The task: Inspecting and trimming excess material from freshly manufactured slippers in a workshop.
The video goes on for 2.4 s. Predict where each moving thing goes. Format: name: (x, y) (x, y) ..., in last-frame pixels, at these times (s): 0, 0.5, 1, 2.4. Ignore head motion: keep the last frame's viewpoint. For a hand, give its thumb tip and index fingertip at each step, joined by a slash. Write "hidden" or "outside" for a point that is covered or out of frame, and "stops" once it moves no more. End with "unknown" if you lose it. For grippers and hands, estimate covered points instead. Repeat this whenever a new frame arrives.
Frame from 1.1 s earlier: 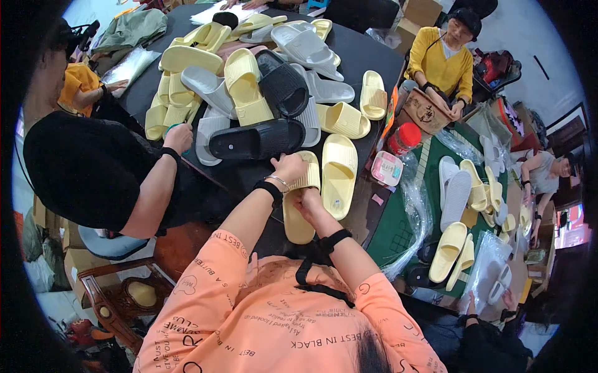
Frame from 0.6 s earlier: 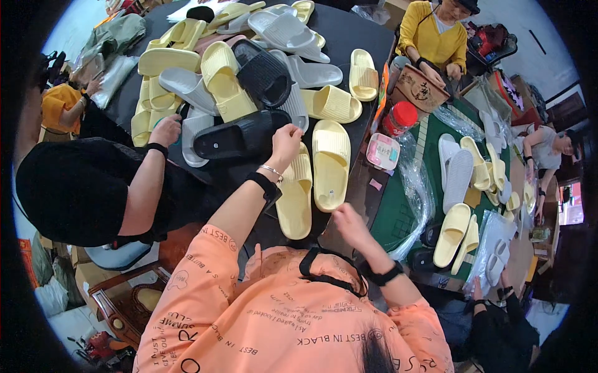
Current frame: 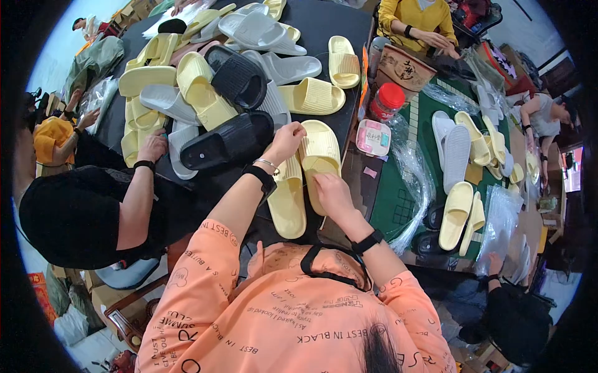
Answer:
small dark sticker strip: hidden hidden (307, 140) (288, 137)
left hand: (303, 133)/(302, 135) (309, 135)/(308, 139) (299, 138)/(303, 139) (280, 136)/(285, 135)
right hand: (317, 183)/(317, 180) (312, 174)/(310, 166) (308, 145)/(310, 136) (294, 139)/(294, 138)

